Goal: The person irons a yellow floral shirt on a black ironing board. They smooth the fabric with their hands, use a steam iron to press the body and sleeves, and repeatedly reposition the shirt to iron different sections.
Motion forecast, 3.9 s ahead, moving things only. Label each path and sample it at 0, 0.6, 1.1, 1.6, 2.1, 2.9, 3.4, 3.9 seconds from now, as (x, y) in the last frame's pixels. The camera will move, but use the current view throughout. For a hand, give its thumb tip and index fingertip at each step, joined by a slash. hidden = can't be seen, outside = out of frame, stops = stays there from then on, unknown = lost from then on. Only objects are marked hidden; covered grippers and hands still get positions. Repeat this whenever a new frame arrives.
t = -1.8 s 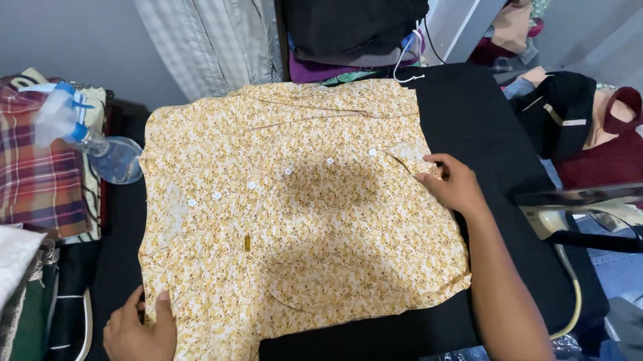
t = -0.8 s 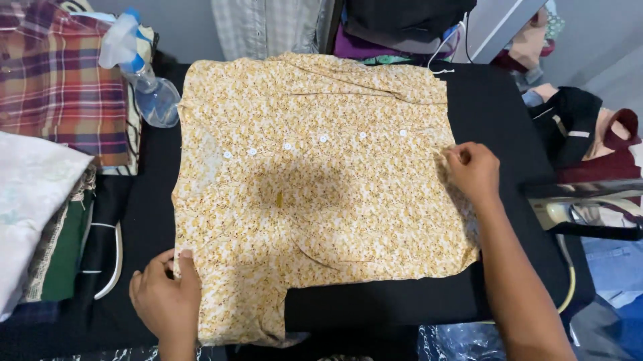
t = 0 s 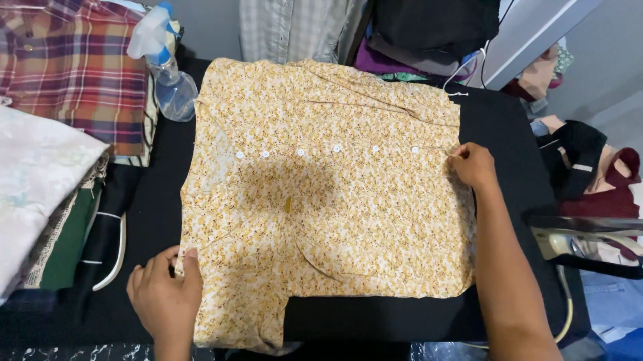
steam iron with black handle: (588, 242) (588, 242) (588, 242) (588, 242) (588, 242) (588, 242) (588, 242) (598, 231)
left hand: (190, 253)/(179, 252) (188, 255)/(176, 254) (189, 258)/(172, 254) (192, 269)/(174, 274) (170, 280)/(168, 299) (166, 293)/(159, 305) (254, 210)/(242, 189) (257, 185)/(251, 169)
right hand: (453, 157)/(456, 161) (466, 144)/(469, 144) (466, 202)/(482, 192) (476, 281)/(478, 284) (471, 284)/(475, 297) (495, 294)/(496, 298) (593, 297)/(599, 288) (626, 232)/(609, 239)

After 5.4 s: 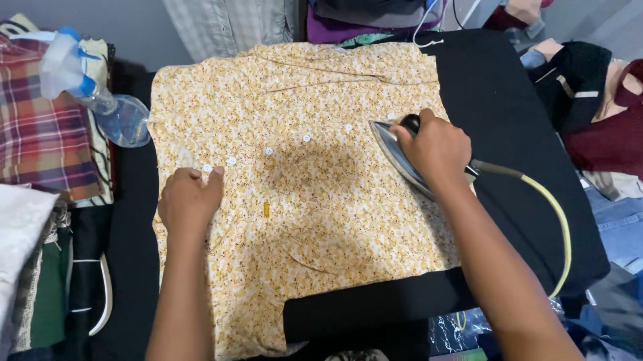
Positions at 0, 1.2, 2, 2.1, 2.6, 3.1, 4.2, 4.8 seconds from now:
steam iron with black handle: (420, 157) (432, 145) (393, 166) (382, 169) (361, 168) (350, 167) (319, 167) (310, 162)
left hand: (219, 172)/(199, 179) (200, 171)/(197, 174) (194, 166)/(193, 170) (194, 166)/(192, 169) (191, 164)/(191, 169) (199, 163)/(191, 167) (193, 172)/(193, 177) (202, 175)/(195, 188)
right hand: (394, 130)/(420, 129) (432, 121)/(461, 125) (393, 145)/(418, 138) (376, 151)/(401, 144) (345, 168)/(366, 156) (339, 173)/(360, 161) (318, 158)/(343, 148) (333, 155)/(362, 142)

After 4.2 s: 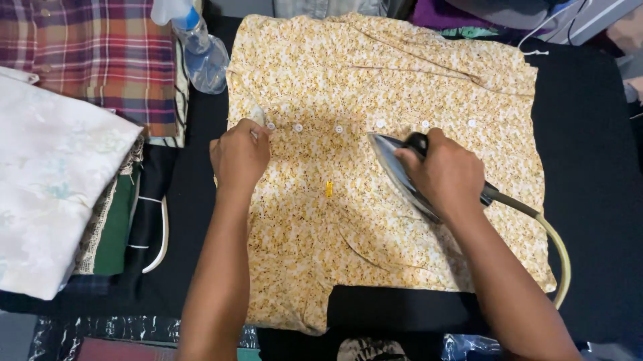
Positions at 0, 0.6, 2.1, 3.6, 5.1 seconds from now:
yellow floral shirt: (378, 165) (377, 166) (377, 164) (383, 163) (393, 187)
steam iron with black handle: (420, 174) (436, 171) (330, 153) (463, 186) (565, 233)
left hand: (260, 133)/(259, 139) (268, 140)/(258, 151) (256, 159)/(246, 167) (262, 156)/(246, 160) (430, 247)/(433, 229)
right hand: (395, 157)/(424, 154) (410, 158)/(445, 153) (304, 150)/(322, 136) (441, 172)/(468, 167) (549, 207)/(573, 206)

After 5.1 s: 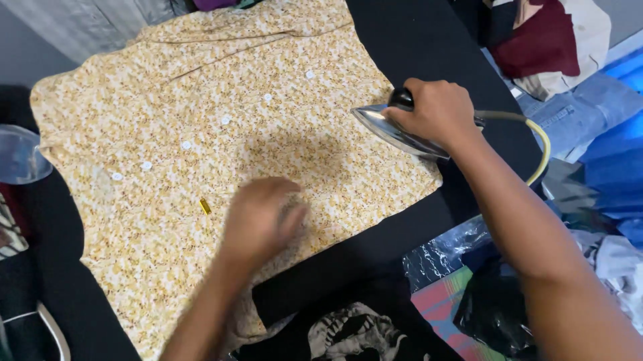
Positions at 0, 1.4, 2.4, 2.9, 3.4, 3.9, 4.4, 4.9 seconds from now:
steam iron with black handle: (412, 127) (409, 170) (392, 206) (380, 215) (361, 223) (344, 234) (323, 238) (296, 218)
left hand: (305, 208)/(300, 190) (384, 249)/(387, 237) (318, 287)/(312, 287) (296, 299)/(294, 292) (280, 300)/(274, 297) (273, 301)/(268, 301) (267, 302)/(263, 303) (262, 300)/(259, 300)
right hand: (389, 112)/(407, 101) (386, 163)/(414, 154) (377, 237)/(393, 220) (362, 245)/(377, 228) (339, 257)/(366, 240) (321, 274)/(347, 252) (297, 272)/(317, 250) (262, 240)/(284, 215)

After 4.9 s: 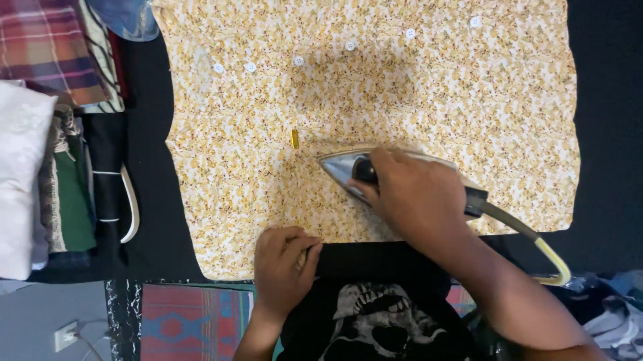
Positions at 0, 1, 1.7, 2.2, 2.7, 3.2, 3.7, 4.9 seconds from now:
yellow floral shirt: (355, 102) (355, 102) (355, 102) (355, 102) (355, 102) (341, 90) (326, 102) (317, 95)
steam iron with black handle: (394, 180) (417, 173) (392, 192) (348, 195) (323, 184) (278, 182) (244, 188) (210, 145)
left hand: (319, 243)/(317, 241) (351, 204)/(316, 155) (281, 220)/(253, 183) (210, 184)/(171, 162) (186, 145)/(179, 157) (188, 193)/(181, 203) (164, 195)/(169, 204) (172, 198)/(183, 211)
right hand: (347, 186)/(381, 170) (385, 182)/(409, 163) (347, 213)/(371, 192) (317, 221)/(328, 194) (297, 204)/(312, 180) (247, 205)/(263, 176) (217, 205)/(231, 181) (168, 140)/(194, 128)

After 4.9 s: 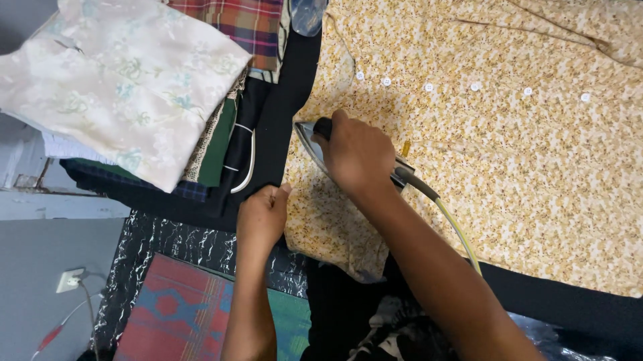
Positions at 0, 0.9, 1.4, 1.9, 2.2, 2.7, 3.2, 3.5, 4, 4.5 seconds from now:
yellow floral shirt: (464, 132) (474, 135) (490, 140) (548, 136) stops
steam iron with black handle: (345, 152) (335, 172) (437, 213) (470, 247) (517, 236) (554, 206) (508, 187) (488, 185) (557, 177) (606, 231)
left hand: (286, 188)/(287, 202) (278, 195)/(278, 207) (273, 201)/(269, 227) (372, 198)/(347, 159) (386, 201)/(359, 160) (395, 172)/(364, 134) (398, 160)/(368, 125) (387, 157)/(359, 125) (380, 156)/(345, 126) (377, 158)/(340, 122)
right hand: (316, 140)/(335, 136) (306, 172)/(313, 164) (410, 205)/(421, 198) (434, 257)/(454, 245) (490, 218)/(515, 220) (529, 184)/(553, 182) (488, 170)/(505, 164) (463, 175)/(477, 169) (547, 145)/(574, 144) (592, 195)/(629, 211)

